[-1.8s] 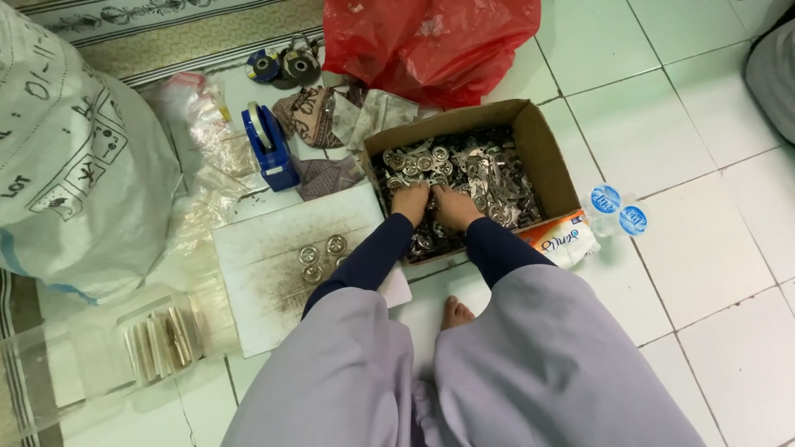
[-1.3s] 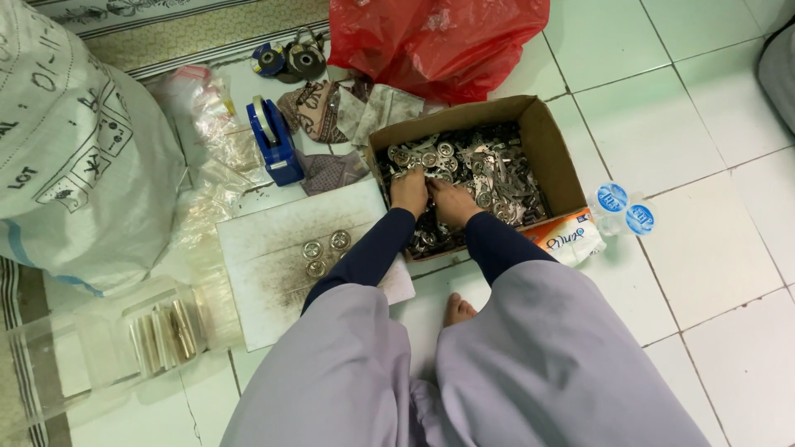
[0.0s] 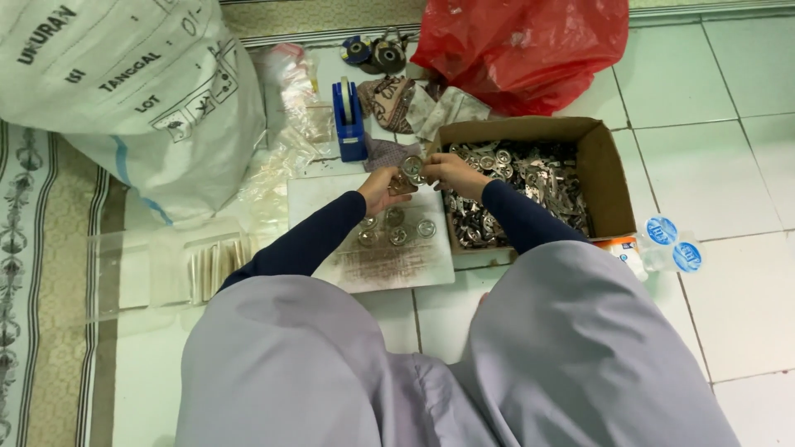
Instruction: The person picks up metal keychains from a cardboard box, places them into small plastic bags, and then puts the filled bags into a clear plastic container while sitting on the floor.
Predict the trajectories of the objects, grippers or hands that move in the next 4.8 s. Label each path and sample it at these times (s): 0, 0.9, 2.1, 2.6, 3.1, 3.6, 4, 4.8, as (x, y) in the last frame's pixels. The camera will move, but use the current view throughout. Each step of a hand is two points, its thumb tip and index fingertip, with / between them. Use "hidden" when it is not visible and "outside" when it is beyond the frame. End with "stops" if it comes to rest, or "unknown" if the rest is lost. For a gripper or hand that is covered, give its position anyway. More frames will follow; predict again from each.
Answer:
round metal keychain: (414, 169) (418, 201) (419, 210) stops
round metal keychain: hidden (362, 181) (422, 182) (420, 191) stops
round metal keychain: hidden hidden (384, 180) (390, 182) (386, 179) (358, 168) (376, 197) (371, 199)
left hand: (403, 177)/(405, 174) (379, 186)/(365, 179) (383, 173)/(386, 169) (393, 175)/(393, 171) (385, 168)/(381, 167) (357, 173)/(359, 165) (372, 201)/(379, 196) (370, 203)/(369, 195)
right hand: (420, 172)/(418, 170) (424, 198)/(421, 191) (429, 181)/(428, 175) (408, 173)/(410, 171) (396, 183)/(402, 174) (407, 178)/(408, 175) (406, 179)/(408, 175) (405, 183)/(406, 183)

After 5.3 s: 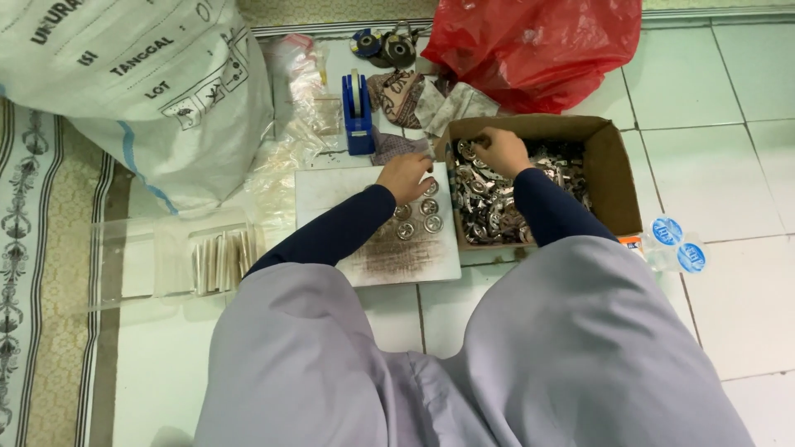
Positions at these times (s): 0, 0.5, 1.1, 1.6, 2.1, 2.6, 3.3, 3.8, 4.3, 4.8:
round metal keychain: hidden hidden hidden (482, 161) (460, 147) (478, 156) (426, 145) (345, 189) (335, 204) (320, 197)
left hand: (433, 178)/(428, 173) (486, 206)/(488, 197) (474, 187)/(475, 184) (480, 161)/(475, 161) (464, 144)/(458, 151) (475, 161)/(468, 160) (420, 147)/(415, 141) (348, 184)/(341, 179) (343, 204)/(341, 201) (327, 192)/(321, 188)
right hand: (474, 147)/(478, 138) (509, 213)/(512, 209) (481, 190)/(480, 180) (482, 159)/(483, 152) (459, 158)/(466, 139) (473, 159)/(480, 145) (436, 147)/(439, 142) (355, 186)/(356, 180) (353, 203)/(358, 201) (334, 192)/(342, 188)

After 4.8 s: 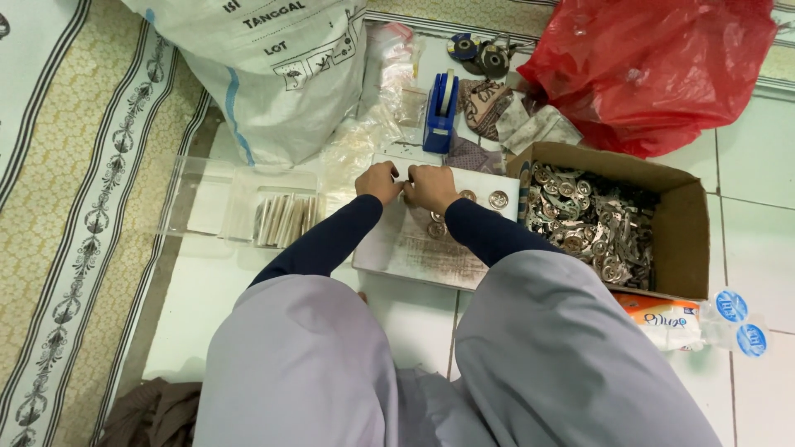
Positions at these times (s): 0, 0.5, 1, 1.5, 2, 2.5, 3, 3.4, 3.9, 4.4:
small clear plastic bag: hidden (344, 218) (345, 217) (335, 167) (356, 139) (381, 114) (401, 144) (402, 149) (383, 157) (391, 185)
left hand: (401, 182)/(395, 177) (337, 231)/(336, 223) (340, 225)/(341, 226) (329, 159)/(329, 161) (344, 121)/(342, 121) (367, 108)/(353, 106) (415, 147)/(397, 144) (407, 122)/(403, 130) (381, 139)/(377, 138) (405, 169)/(400, 167)
right hand: (407, 183)/(414, 182) (351, 197)/(350, 184) (345, 209)/(343, 199) (335, 174)/(341, 155) (368, 137)/(374, 141) (397, 90)/(397, 107) (398, 128)/(400, 120) (419, 128)/(413, 120) (410, 192)/(409, 177) (418, 175)/(423, 174)

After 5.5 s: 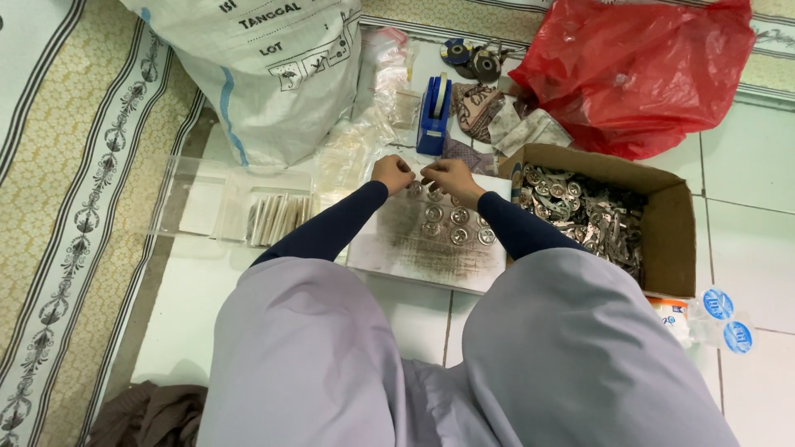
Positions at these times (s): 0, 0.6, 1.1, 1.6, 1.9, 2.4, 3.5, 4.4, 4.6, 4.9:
round metal keychain: (434, 212) (434, 212) (434, 212) (434, 212) (434, 212) (434, 212) (426, 181) hidden hidden hidden
round metal keychain: (430, 228) (430, 228) (430, 228) (430, 228) (430, 228) (430, 228) (430, 228) (427, 221) (429, 220) (443, 191)
small clear plastic bag: (400, 192) (363, 139) (396, 185) (404, 196) (404, 195) (367, 138) (398, 199) (367, 137) (377, 170) (399, 197)
left hand: (412, 176)/(406, 172) (354, 134)/(354, 133) (415, 171)/(411, 169) (424, 178)/(418, 178) (426, 178)/(418, 177) (354, 130)/(349, 132) (424, 181)/(419, 180) (359, 130)/(355, 131) (396, 151)/(394, 148) (434, 182)/(431, 180)
right hand: (422, 173)/(423, 173) (433, 190)/(434, 176) (434, 199)/(440, 184) (441, 178)/(445, 178) (426, 172)/(430, 171) (436, 209)/(438, 195) (430, 180)/(432, 174) (428, 232)/(425, 211) (426, 227)/(428, 214) (445, 185)/(446, 182)

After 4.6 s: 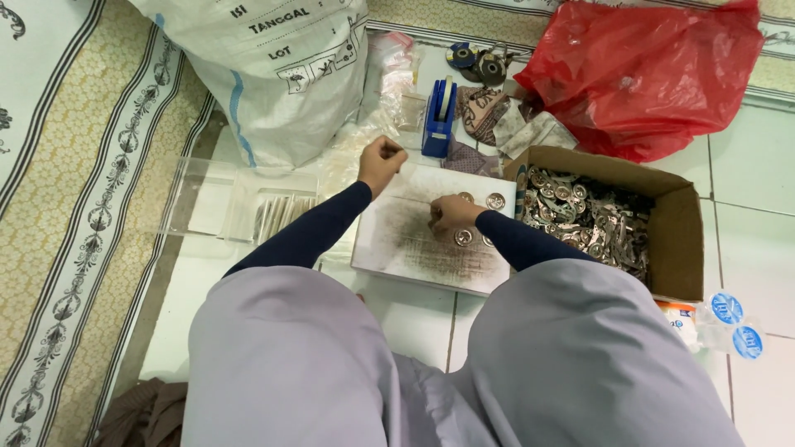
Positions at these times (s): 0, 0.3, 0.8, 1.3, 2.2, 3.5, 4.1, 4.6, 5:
round metal keychain: (436, 223) (451, 195) (443, 179) hidden hidden hidden hidden hidden hidden
round metal keychain: (465, 219) (465, 219) (465, 219) (465, 219) (455, 194) (450, 174) (446, 168) hidden hidden
round copper-toned keychain: (465, 199) (465, 199) (465, 199) (466, 200) (459, 183) hidden hidden hidden hidden
small clear plastic bag: (385, 174) (407, 201) (407, 200) (382, 146) (409, 204) (389, 174) (410, 180) (395, 182) (381, 160)
left hand: (404, 155)/(402, 152) (442, 186)/(439, 184) (440, 181)/(436, 180) (378, 140)/(373, 144) (443, 191)/(439, 191) (396, 151)/(392, 154) (432, 167)/(429, 169) (404, 159)/(399, 161) (379, 147)/(375, 151)
right hand: (433, 231)/(435, 218) (453, 189)/(453, 185) (442, 173)/(442, 171) (469, 206)/(468, 188) (458, 188)/(457, 185) (450, 168)/(454, 170) (447, 161)/(447, 161) (452, 179)/(456, 178) (462, 251)/(459, 229)

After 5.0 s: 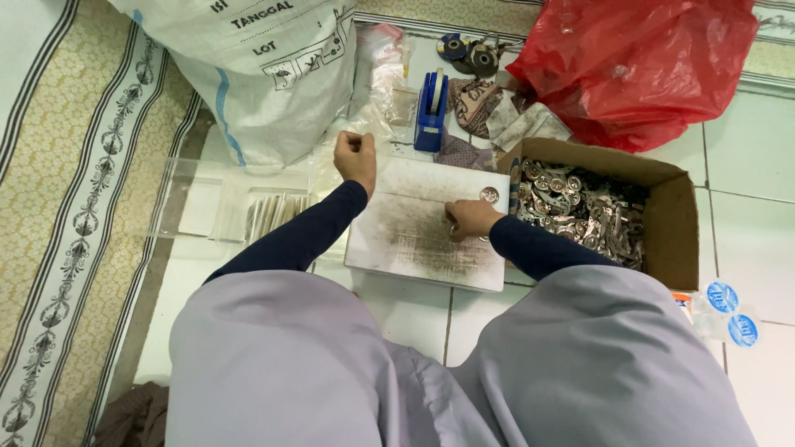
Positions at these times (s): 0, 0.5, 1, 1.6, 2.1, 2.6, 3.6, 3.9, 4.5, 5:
round metal keychain: (455, 230) (465, 198) hidden hidden hidden hidden hidden hidden hidden hidden
round metal keychain: (486, 231) (486, 231) (486, 231) (486, 231) (486, 231) (486, 231) (486, 231) (488, 229) (478, 185) (477, 179)
round metal keychain: (485, 214) (485, 214) (485, 214) (485, 214) (485, 214) (485, 214) (484, 217) (486, 219) (469, 195) hidden
round metal keychain: (488, 195) (488, 195) (488, 195) (488, 195) (486, 192) (490, 177) hidden hidden hidden hidden
small clear plastic bag: (370, 151) (409, 198) (391, 190) (406, 176) (388, 170) (392, 191) (369, 179) (378, 183) (392, 190) (396, 172)
left hand: (368, 138)/(364, 143) (440, 180)/(434, 182) (466, 189)/(461, 190) (395, 155)/(394, 159) (392, 150)/(386, 153) (454, 190)/(449, 187) (367, 142)/(358, 145) (394, 154)/(392, 154) (459, 194)/(455, 190) (404, 146)/(402, 150)
right hand: (455, 241)/(451, 219) (462, 196)/(461, 195) (464, 187)/(464, 190) (469, 181)/(471, 181) (487, 197)/(483, 184) (482, 169)/(487, 171) (485, 232)/(483, 207) (485, 223)/(488, 214) (470, 188)/(470, 191) (473, 177)/(475, 181)

